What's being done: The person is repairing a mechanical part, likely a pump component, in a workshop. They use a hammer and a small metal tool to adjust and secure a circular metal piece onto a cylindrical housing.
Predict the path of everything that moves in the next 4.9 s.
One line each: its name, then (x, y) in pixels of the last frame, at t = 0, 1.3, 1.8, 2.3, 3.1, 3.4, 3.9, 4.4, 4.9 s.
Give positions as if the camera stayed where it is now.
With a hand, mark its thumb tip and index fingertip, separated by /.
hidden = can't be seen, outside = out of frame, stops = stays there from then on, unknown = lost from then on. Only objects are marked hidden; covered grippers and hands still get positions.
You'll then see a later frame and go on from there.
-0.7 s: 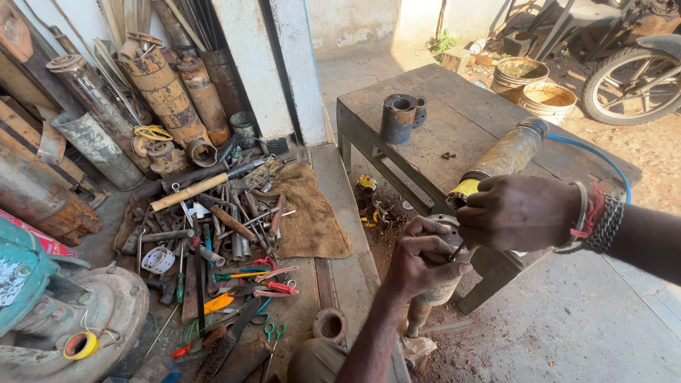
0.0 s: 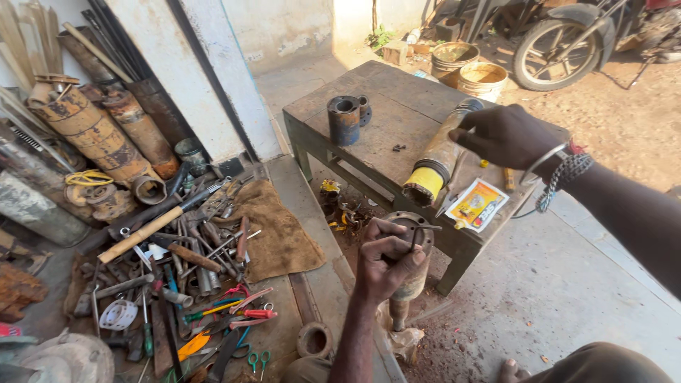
black L-shaped hex key: (417, 233) (425, 226) (424, 224) (421, 234) (421, 222) (420, 220) (422, 221) (424, 221) (414, 225)
yellow-handled metal tool: (509, 177) (451, 196) (443, 198) (438, 211) (458, 187) (457, 177) (433, 214) (480, 264) hidden
rusty cylindrical pump housing: (408, 268) (420, 264) (419, 266) (419, 268) (418, 260) (418, 259) (416, 258) (419, 260) (415, 263)
left hand: (423, 257)/(415, 250) (431, 252)/(426, 245) (430, 249)/(425, 243) (429, 250)/(421, 247) (424, 242)/(422, 240) (424, 239)/(423, 238) (422, 237)/(419, 235) (429, 241)/(426, 238) (419, 243)/(418, 240)
right hand: (455, 140)/(463, 142) (466, 198)/(456, 181) (449, 210)/(438, 202) (453, 211)/(436, 195) (455, 211)/(435, 192) (452, 200)/(435, 184) (453, 203)/(430, 191) (479, 279)/(466, 273) outside

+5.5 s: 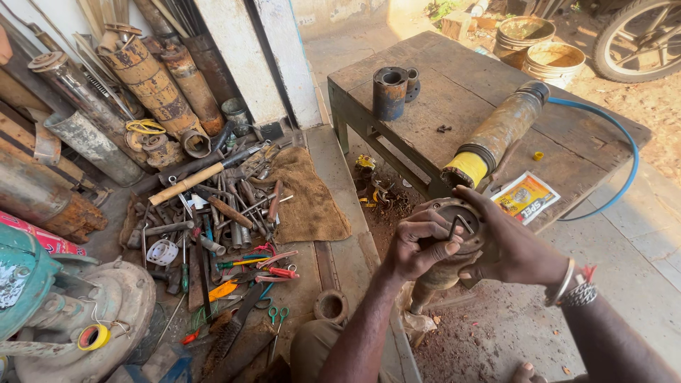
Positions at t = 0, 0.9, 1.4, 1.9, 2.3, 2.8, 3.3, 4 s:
black L-shaped hex key: (455, 223) (445, 232) (451, 232) (451, 232) (453, 234) (466, 238) (471, 245) (472, 243)
rusty cylindrical pump housing: (446, 255) (440, 251) (443, 250) (446, 248) (445, 250) (462, 253) (466, 252) (469, 252)
left hand: (457, 244)/(454, 240) (448, 260)/(446, 244) (457, 278)/(444, 216) (470, 269)/(430, 195) (473, 266)/(439, 197) (486, 272)/(452, 207) stops
right hand: (460, 278)/(459, 185) (448, 272)/(445, 211) (447, 275)/(447, 213) (467, 273)/(453, 204) (494, 237)/(452, 226) (466, 224)/(483, 228) (494, 233)/(525, 245) (483, 225)/(500, 230)

